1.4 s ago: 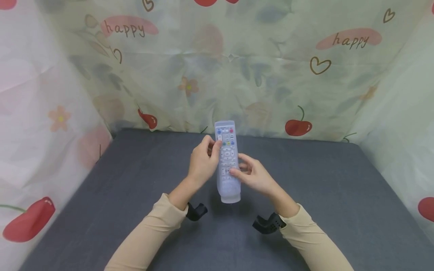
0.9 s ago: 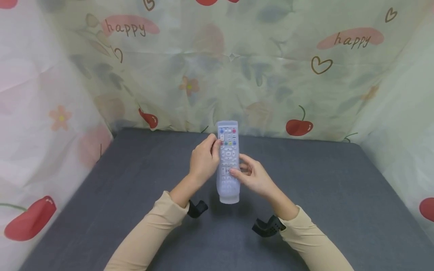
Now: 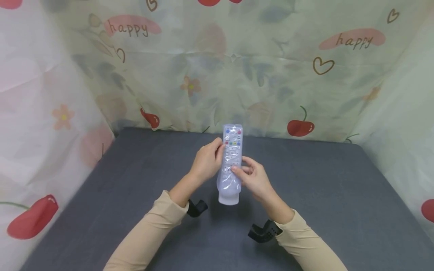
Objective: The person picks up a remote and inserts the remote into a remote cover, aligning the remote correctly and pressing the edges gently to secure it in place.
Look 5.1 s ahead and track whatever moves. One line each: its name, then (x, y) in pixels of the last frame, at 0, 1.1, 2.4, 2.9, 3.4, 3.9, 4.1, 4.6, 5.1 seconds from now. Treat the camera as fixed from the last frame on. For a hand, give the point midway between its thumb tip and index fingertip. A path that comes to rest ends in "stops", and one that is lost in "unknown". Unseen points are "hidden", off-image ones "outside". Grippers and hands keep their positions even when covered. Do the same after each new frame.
left hand: (223, 148) (231, 154) (232, 159) (230, 159) (231, 159) (233, 162) (230, 157) (227, 152) (227, 153)
right hand: (232, 162) (234, 159) (242, 153) (241, 157) (242, 160) (240, 154) stops

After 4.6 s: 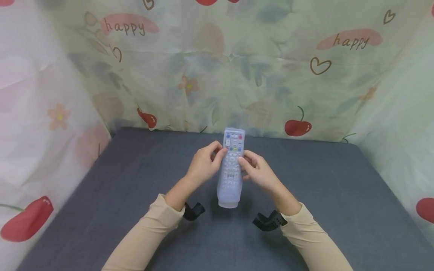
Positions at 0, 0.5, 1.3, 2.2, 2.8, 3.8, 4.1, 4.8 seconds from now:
left hand: (225, 152) (226, 153) (226, 157) (233, 160) (231, 159) (234, 162) (234, 162) (231, 159)
right hand: (235, 155) (238, 155) (239, 156) (243, 145) (237, 151) (246, 149) (246, 150) (243, 153)

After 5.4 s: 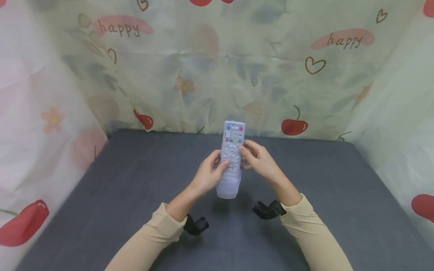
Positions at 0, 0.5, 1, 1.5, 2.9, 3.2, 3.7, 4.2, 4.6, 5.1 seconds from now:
white remote control: (231, 158) (231, 166) (227, 168) (229, 168) (231, 164) (230, 163) (229, 160) (232, 156) stops
translucent silicone remote cover: (231, 163) (231, 171) (227, 173) (229, 172) (230, 168) (230, 168) (229, 165) (232, 161) stops
left hand: (229, 157) (224, 152) (219, 154) (218, 156) (228, 163) stops
right hand: (237, 145) (236, 151) (231, 154) (233, 152) (236, 149) (235, 148) (230, 157) stops

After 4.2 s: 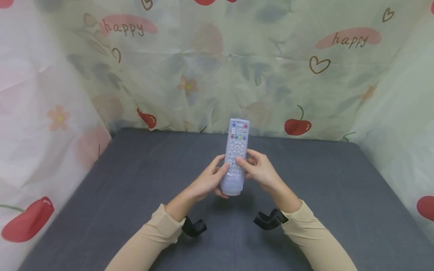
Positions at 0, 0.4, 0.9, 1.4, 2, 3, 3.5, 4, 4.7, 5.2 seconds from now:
white remote control: (235, 156) (235, 157) (235, 155) (236, 157) (238, 151) (232, 168) (231, 166) (231, 167) (229, 172) (230, 173)
translucent silicone remote cover: (235, 160) (234, 161) (234, 160) (236, 162) (239, 149) (232, 176) (231, 175) (230, 176) (230, 182) (231, 183)
left hand: (230, 159) (230, 161) (230, 160) (230, 162) (227, 160) (226, 158) (223, 154) stops
right hand: (236, 154) (235, 157) (235, 155) (237, 156) (237, 157) (236, 164) (239, 156) (237, 156) (234, 161) (234, 160)

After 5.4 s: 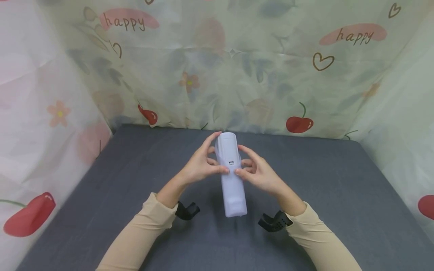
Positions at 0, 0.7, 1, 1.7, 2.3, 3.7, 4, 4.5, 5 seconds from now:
white remote control: (232, 171) (229, 173) (229, 174) (229, 176) (229, 179) (232, 182) (233, 185) stops
translucent silicone remote cover: (233, 181) (230, 182) (229, 183) (229, 186) (228, 189) (230, 191) (231, 194) stops
left hand: (225, 150) (226, 146) (226, 146) (228, 148) (229, 151) (231, 154) (233, 158) stops
right hand: (235, 157) (234, 159) (237, 156) (240, 159) (240, 162) stops

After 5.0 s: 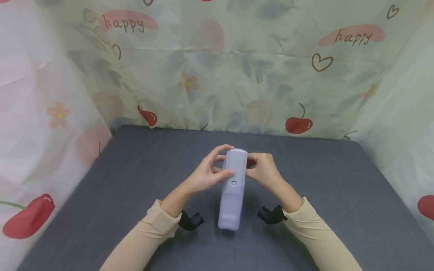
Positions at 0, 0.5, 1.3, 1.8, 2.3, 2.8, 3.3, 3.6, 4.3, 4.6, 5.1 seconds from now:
right hand: (239, 165) (246, 155) (249, 149) (250, 149) (248, 150) (246, 149) (241, 148) (241, 150) (243, 151) (242, 153) (240, 154)

